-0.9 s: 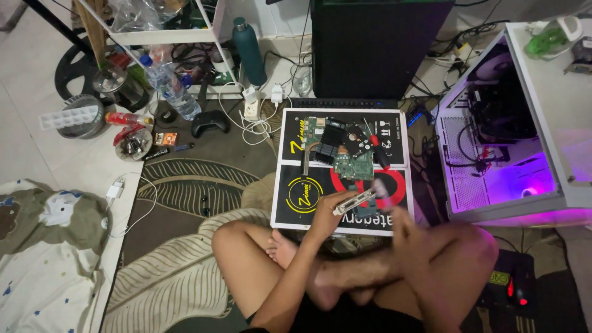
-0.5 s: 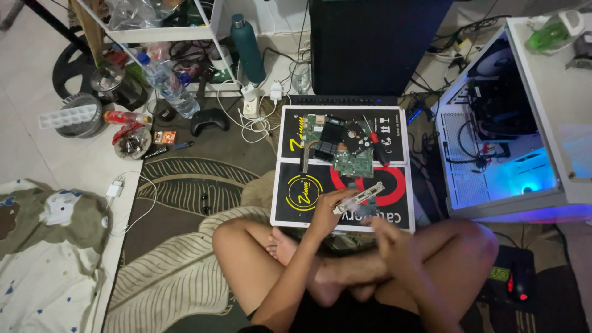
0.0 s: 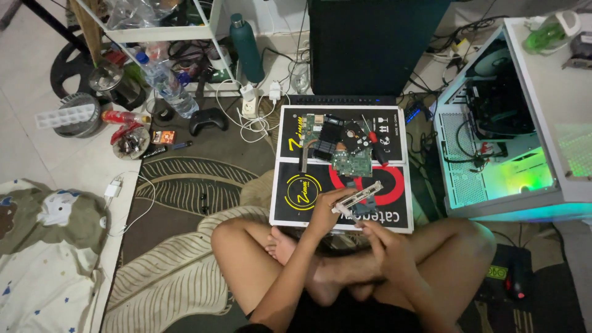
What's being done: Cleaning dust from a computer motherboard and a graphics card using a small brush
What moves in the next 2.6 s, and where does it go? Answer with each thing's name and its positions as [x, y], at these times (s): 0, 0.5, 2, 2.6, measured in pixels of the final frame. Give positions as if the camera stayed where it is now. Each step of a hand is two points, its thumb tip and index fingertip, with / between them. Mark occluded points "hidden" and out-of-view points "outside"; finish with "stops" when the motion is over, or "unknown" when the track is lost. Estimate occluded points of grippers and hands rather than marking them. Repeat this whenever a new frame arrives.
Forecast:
small graphics card: [357, 197] [354, 198] [341, 202] [340, 200]
small cleaning brush: [357, 221] [362, 216] [364, 213] [369, 201]
left hand: [346, 208]/[357, 190] [347, 210]/[357, 189] [309, 175]/[343, 172] [310, 175]/[342, 172]
right hand: [377, 235]/[379, 231] [379, 229]/[394, 237] [364, 221]/[368, 220] [378, 215]/[375, 212]

